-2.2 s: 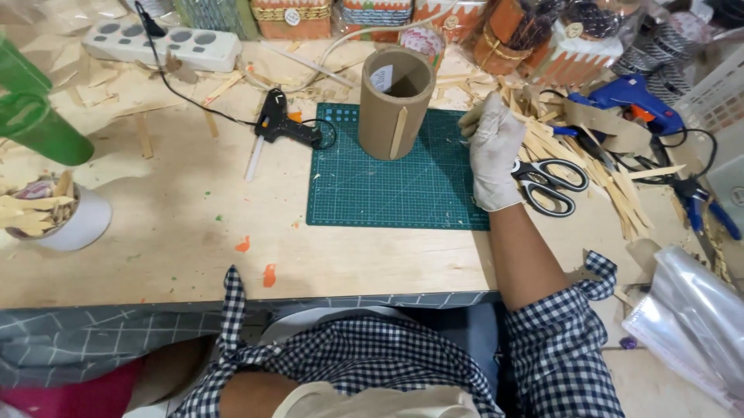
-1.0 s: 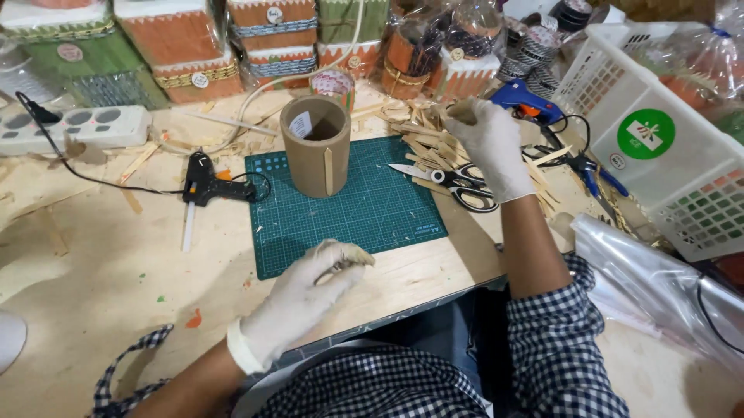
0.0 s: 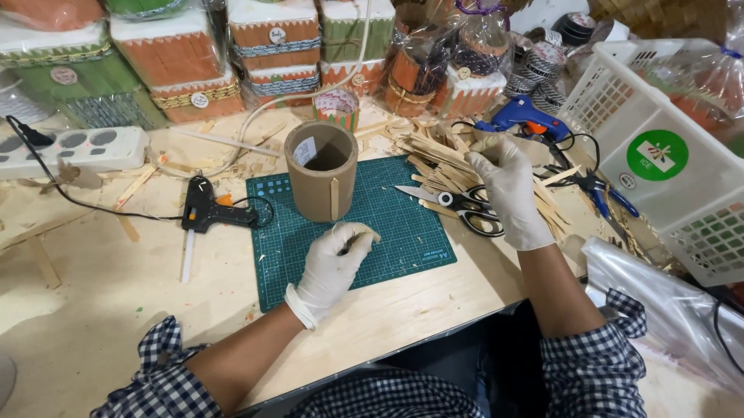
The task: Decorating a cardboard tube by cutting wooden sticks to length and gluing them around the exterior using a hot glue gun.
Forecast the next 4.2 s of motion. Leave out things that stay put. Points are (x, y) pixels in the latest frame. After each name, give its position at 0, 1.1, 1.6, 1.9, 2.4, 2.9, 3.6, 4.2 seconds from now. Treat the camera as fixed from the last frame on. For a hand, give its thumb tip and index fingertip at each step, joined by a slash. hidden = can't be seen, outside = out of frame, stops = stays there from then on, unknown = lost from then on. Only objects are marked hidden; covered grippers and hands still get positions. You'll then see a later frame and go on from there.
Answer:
wooden craft stick: hidden (361, 251) (362, 244) (371, 253) (379, 270) stops
black and white scissors: (453, 201) (453, 203) (468, 184) (449, 215) (408, 266) stops
left hand: (371, 236)/(377, 236) (365, 237)/(377, 238) (361, 230)/(372, 227) (374, 238)/(381, 231) (384, 250)/(389, 254) (381, 249)/(387, 262) (383, 249)/(389, 259) (384, 249)/(386, 269)
right hand: (462, 159)/(467, 148) (481, 224)/(487, 198) (491, 208)/(497, 181) (448, 224)/(449, 223) (408, 302)/(417, 302) (412, 307)/(415, 305) (408, 303)/(415, 307) (406, 304)/(414, 306)

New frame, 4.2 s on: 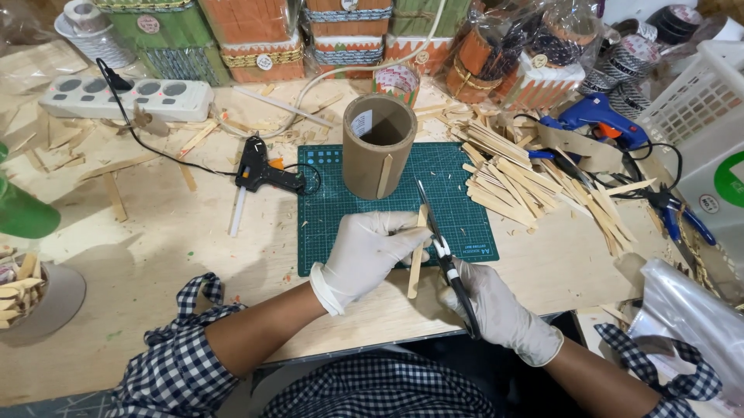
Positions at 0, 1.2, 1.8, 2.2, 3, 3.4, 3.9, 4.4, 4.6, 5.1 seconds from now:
wooden craft stick: (417, 252) (422, 254) (419, 256) (412, 215) (451, 221) (450, 219) (451, 223) (451, 224) (450, 225) (454, 230)
black and white scissors: (444, 253) (451, 256) (446, 253) (474, 229) (473, 224) (469, 219) (467, 222) (468, 224) (469, 222) (490, 221)
left hand: (427, 230)/(426, 250) (433, 235)/(435, 243) (432, 238)/(431, 246) (422, 211)/(432, 221) (472, 198)/(459, 191) (466, 196)/(455, 189) (468, 200)/(458, 192) (469, 201)/(458, 193) (468, 200)/(458, 193) (474, 212)/(464, 206)
right hand: (439, 290)/(446, 293) (454, 302)/(443, 297) (441, 292)/(440, 290) (450, 264)/(444, 277) (452, 258)/(454, 264) (448, 254)/(453, 262) (445, 257)/(456, 260) (449, 260)/(460, 270) (449, 256)/(461, 274) (464, 246)/(462, 240)

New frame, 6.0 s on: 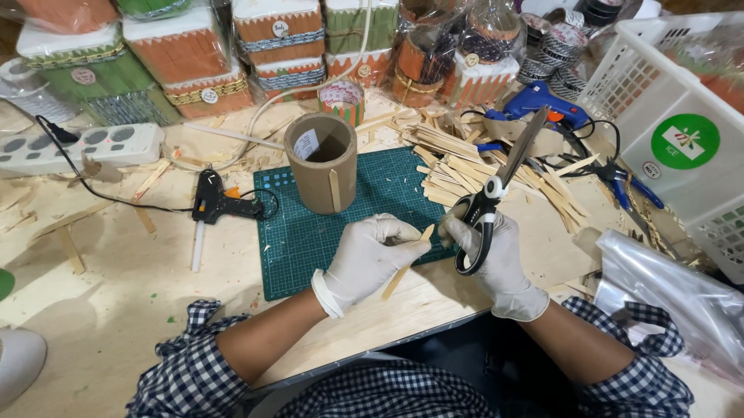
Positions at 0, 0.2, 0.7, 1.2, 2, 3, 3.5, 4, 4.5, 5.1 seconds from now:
wooden craft stick: (407, 262) (403, 253) (421, 200) (385, 208) (395, 237) (399, 238) (393, 236) (389, 209) (394, 240) (394, 241)
black and white scissors: (493, 193) (476, 194) (519, 183) (455, 214) (423, 234) (423, 236) (431, 224) (425, 236) stops
left hand: (428, 245)/(422, 243) (422, 239)/(418, 237) (401, 209)/(396, 200) (372, 192)/(391, 194) (393, 215)/(393, 229) (396, 219)/(402, 225) (398, 212)/(408, 220) (387, 203)/(403, 214) (402, 215)/(403, 218) (399, 215)/(399, 211)
right hand: (437, 218)/(443, 216) (430, 213)/(440, 204) (455, 203)/(459, 206) (419, 242)/(423, 236) (409, 271)/(427, 271) (407, 271)/(427, 277) (409, 263)/(424, 277) (409, 272)/(412, 280) (408, 276)/(416, 273) (407, 276)/(418, 273)

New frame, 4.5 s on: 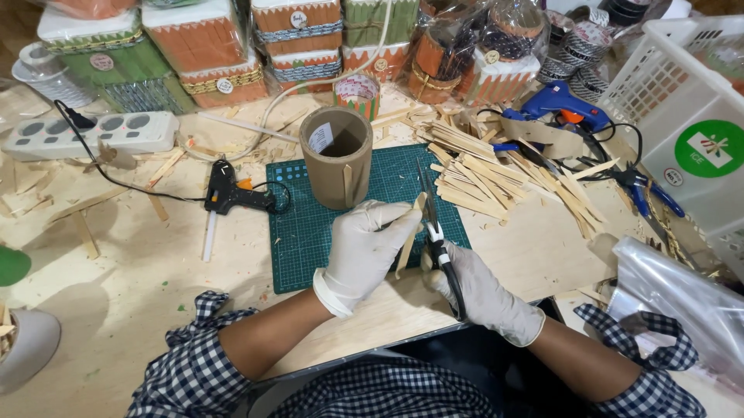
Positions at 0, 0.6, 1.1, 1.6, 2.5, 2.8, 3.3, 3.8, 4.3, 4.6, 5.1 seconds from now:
wooden craft stick: (409, 237) (410, 237) (411, 239) (401, 217) (175, 188) (157, 177) (113, 154) (162, 154) (177, 166) (153, 161) (150, 149)
black and white scissors: (437, 238) (435, 237) (437, 235) (449, 181) (432, 201) stops
black hot glue gun: (229, 190) (229, 190) (229, 190) (229, 190) (229, 190) (222, 190) (234, 167) (231, 136) (251, 125) (264, 127) (262, 136)
left hand: (419, 212)/(419, 215) (415, 212)/(416, 208) (421, 212)/(420, 209) (405, 191)/(406, 190) (156, 170)/(146, 157) (127, 164)/(114, 149) (111, 163)/(98, 155) (156, 164)/(152, 166) (160, 165)/(160, 164) (105, 155)/(130, 165) (117, 165)/(151, 182)
right hand: (420, 274)/(428, 271) (420, 274)/(430, 270) (419, 267)/(436, 280) (440, 224)/(459, 209) (296, 267)/(299, 240) (233, 222)/(228, 185) (239, 186)/(245, 171) (203, 165)/(213, 164) (207, 152)/(217, 142) (219, 162)/(230, 157) (224, 167)/(241, 147)

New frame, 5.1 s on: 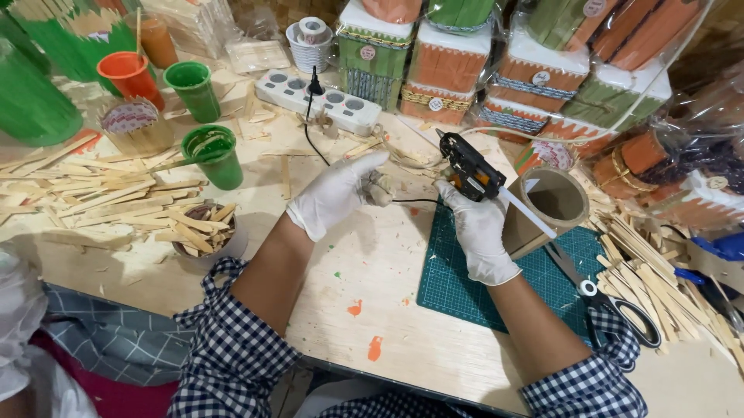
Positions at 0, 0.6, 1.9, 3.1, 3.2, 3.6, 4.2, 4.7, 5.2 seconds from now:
wooden craft stick: (406, 145) (413, 134) (404, 135) (397, 155) (397, 155) (395, 156) (394, 157) (390, 161) (394, 124)
black hot glue gun: (470, 166) (481, 166) (453, 174) (445, 173) (445, 173) (444, 174) (443, 173) (427, 180) (395, 195)
left hand: (385, 150)/(393, 172) (409, 170)/(410, 169) (384, 164)/(383, 162) (385, 170)/(384, 162) (386, 171)/(385, 163) (386, 172)/(385, 163) (388, 172)/(385, 164) (383, 173)/(383, 165) (375, 157)/(375, 155)
right hand: (436, 180)/(456, 170) (449, 173)/(461, 171) (432, 184)/(429, 186) (423, 187)/(433, 214) (422, 188)/(432, 214) (421, 188)/(430, 216) (423, 183)/(434, 207) (410, 197)/(426, 180) (403, 221)/(414, 189)

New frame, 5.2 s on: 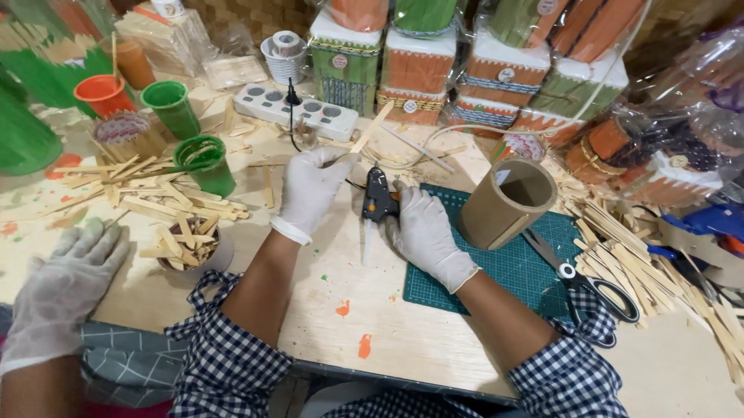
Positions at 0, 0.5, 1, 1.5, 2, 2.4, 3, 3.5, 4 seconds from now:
wooden craft stick: (371, 128) (412, 180) (501, 261) (588, 228) (571, 182) (534, 205) (516, 196) stops
brown cardboard tube: (508, 204) (508, 204) (508, 204) (520, 211) (499, 183) stops
left hand: (355, 160)/(355, 158) (379, 183)/(380, 184) (467, 259)/(470, 264) (520, 237)/(547, 191) (515, 195)/(516, 164) (511, 190)/(508, 164) (512, 198)/(513, 171) (513, 191)/(514, 171) (521, 185)/(516, 174)
right hand: (388, 221)/(397, 189) (425, 208)/(434, 197) (532, 267)/(538, 266) (569, 257)/(580, 252) (552, 218)/(560, 212) (531, 228)/(533, 222) (517, 228)/(521, 223) stops

